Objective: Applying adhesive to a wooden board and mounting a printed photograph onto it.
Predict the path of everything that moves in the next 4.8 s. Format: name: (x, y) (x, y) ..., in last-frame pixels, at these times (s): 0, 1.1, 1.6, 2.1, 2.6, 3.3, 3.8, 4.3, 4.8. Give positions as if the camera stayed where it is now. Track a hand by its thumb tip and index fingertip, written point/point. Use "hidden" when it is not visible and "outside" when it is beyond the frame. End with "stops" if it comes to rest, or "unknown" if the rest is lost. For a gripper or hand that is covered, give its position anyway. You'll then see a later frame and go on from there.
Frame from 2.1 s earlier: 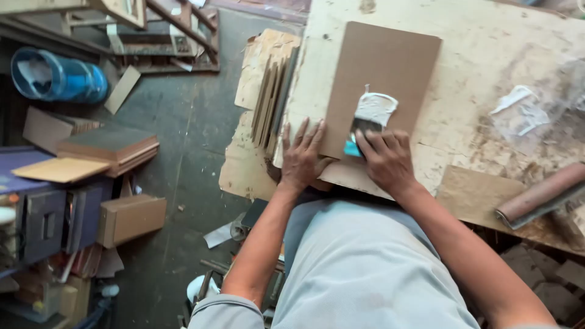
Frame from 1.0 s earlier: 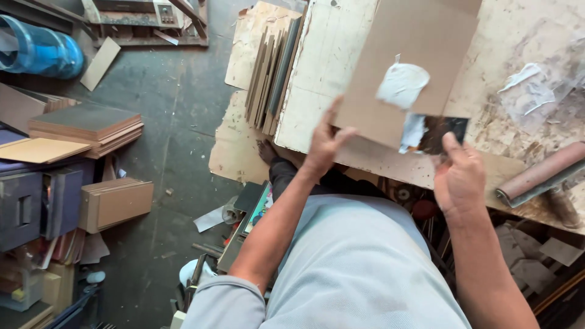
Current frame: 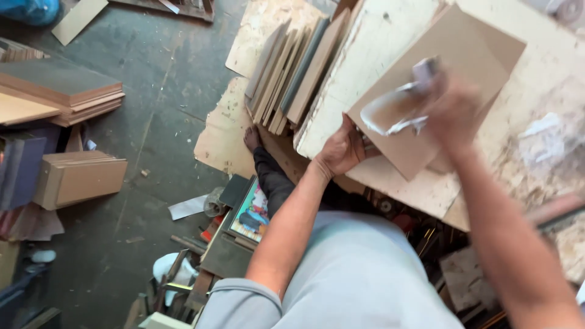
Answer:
brown wooden board: (436, 90) (426, 93) (424, 97) (424, 85) (423, 78) (430, 79) (428, 87) (414, 92) (418, 99)
dark flat glue scraper: (427, 75) hidden hidden (454, 99) (370, 154) (407, 145) (439, 112) (417, 133) (500, 59)
left hand: (343, 108)/(377, 105) (342, 112)/(373, 108) (345, 112)/(374, 114) (347, 116)/(378, 115) (344, 118)/(367, 110) (356, 125)/(371, 107) (347, 121)/(370, 115) (343, 116)/(371, 118) (343, 121)/(367, 120)
right hand: (436, 75)/(435, 76) (413, 92)/(397, 82) (364, 149)/(353, 138) (380, 156)/(386, 143) (391, 150)/(382, 142) (426, 149)/(420, 138) (444, 116)/(438, 107) (430, 145)/(425, 130) (513, 61)/(516, 46)

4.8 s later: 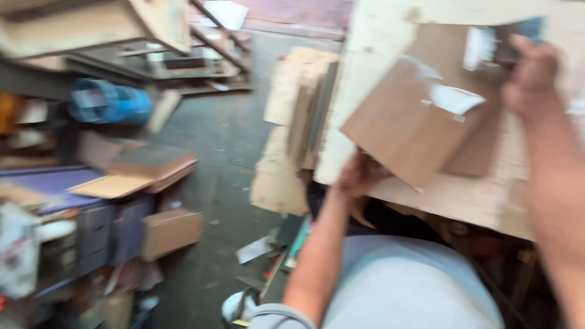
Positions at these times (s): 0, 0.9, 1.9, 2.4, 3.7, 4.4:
brown wooden board: (422, 102) (435, 107) (427, 107) (428, 107) (418, 106) (423, 103)
dark flat glue scraper: (503, 44) (411, 169) (340, 167) (417, 85) (383, 191) (434, 153)
left hand: (355, 138)/(380, 132) (375, 142)/(404, 137) (360, 143)/(388, 147) (354, 145)/(398, 141) (350, 142)/(384, 137) (352, 152)/(378, 141)
right hand: (517, 42)/(516, 27) (428, 165)/(416, 161) (360, 168)/(339, 156) (414, 103)/(410, 97) (398, 186)/(388, 179) (440, 152)/(431, 144)

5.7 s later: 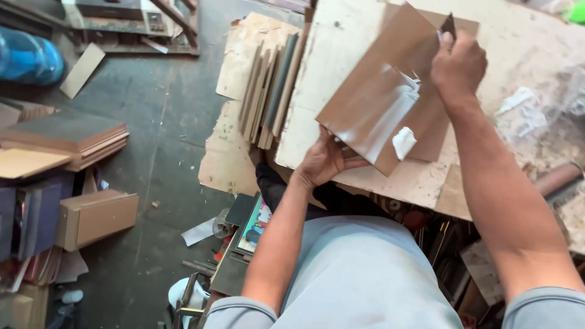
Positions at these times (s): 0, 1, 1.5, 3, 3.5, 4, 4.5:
brown wooden board: (395, 89) (393, 84) (391, 87) (386, 83) (384, 85) (381, 88) (383, 91)
dark flat glue scraper: (447, 29) hidden hidden (363, 170) (420, 132) (431, 53) (453, 65)
left hand: (318, 123)/(353, 119) (321, 121)/(354, 120) (323, 120)/(354, 119) (326, 124)/(354, 122) (324, 123)/(348, 118) (331, 127)/(352, 117) (336, 125)/(356, 118)
right hand: (443, 33)/(444, 38) (411, 103)/(402, 93) (417, 104)/(419, 100) (375, 161)/(361, 154) (428, 137)/(427, 121) (448, 56)/(447, 43) (473, 67)/(463, 57)

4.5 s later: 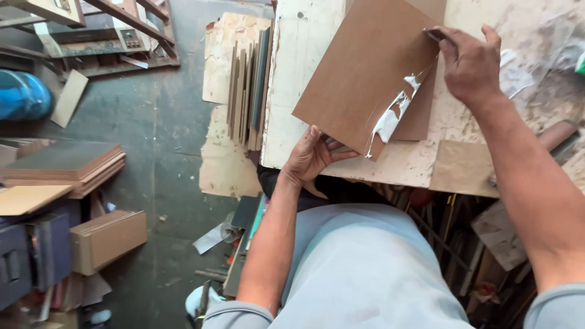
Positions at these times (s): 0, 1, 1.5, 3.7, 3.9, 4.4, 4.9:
brown wooden board: (367, 78) (353, 59) (378, 55) (377, 49) stops
dark flat glue scraper: (438, 37) (451, 85) (461, 83) stops
colorful printed photograph: hidden hidden hidden outside outside (431, 95) (352, 54)
left hand: (315, 126)/(336, 113) (330, 122)/(330, 113) (337, 102)/(329, 98) (435, 55)/(431, 41) (578, 55)/outside (516, 2)/outside outside
right hand: (448, 42)/(437, 32) (451, 101)/(474, 77) (400, 137)/(431, 95) outside outside (521, 40)/(552, 21) (370, 117)/(366, 119)

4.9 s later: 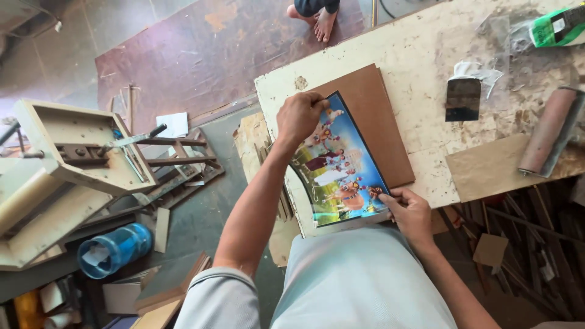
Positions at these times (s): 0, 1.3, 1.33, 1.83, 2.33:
colorful printed photograph: (338, 164) (350, 140) stops
left hand: (327, 103)/(325, 103) (356, 74)/(349, 79) (356, 74)/(349, 79) stops
right hand: (380, 198)/(381, 197) (407, 176)/(409, 175) stops

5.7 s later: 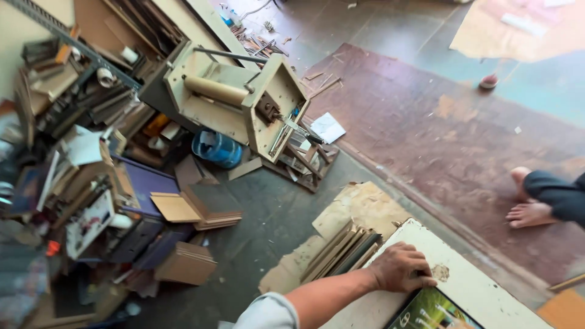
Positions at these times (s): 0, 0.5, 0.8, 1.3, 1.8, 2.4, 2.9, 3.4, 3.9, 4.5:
colorful printed photograph: (435, 315) outside outside outside outside stops
left hand: (434, 286)/(421, 279) outside/(349, 312) outside outside outside outside outside outside outside outside

